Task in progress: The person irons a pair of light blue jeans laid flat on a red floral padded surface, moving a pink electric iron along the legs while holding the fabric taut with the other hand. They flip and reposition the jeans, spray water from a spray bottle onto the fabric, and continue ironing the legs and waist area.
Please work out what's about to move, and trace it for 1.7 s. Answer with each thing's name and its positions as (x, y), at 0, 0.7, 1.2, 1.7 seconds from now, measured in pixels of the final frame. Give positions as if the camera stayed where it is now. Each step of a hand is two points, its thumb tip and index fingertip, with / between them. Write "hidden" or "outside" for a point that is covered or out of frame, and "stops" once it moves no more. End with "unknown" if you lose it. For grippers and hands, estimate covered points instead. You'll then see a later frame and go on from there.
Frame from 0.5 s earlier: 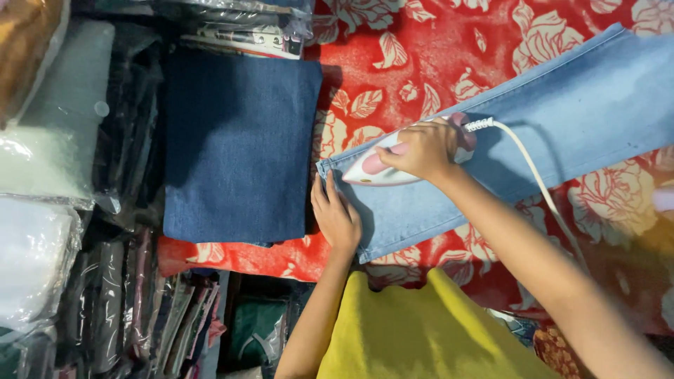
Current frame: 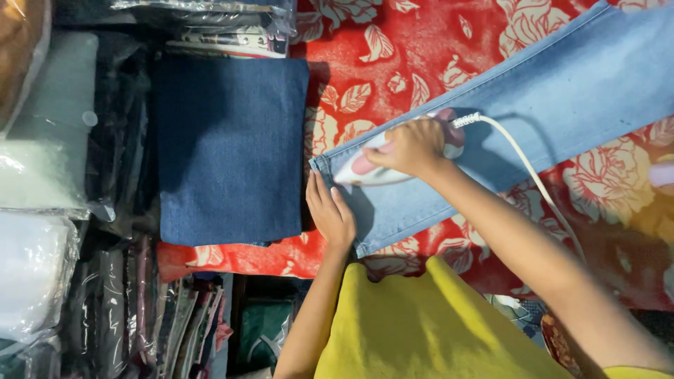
pink and white electric iron: (398, 151) (423, 166) (487, 135) (522, 129)
left hand: (333, 189)/(318, 171) (330, 191)/(326, 168) (403, 182)/(388, 148) (410, 187)/(391, 155)
right hand: (368, 153)/(392, 144) (381, 172)/(399, 171) (453, 125)/(469, 121) (501, 109)/(516, 116)

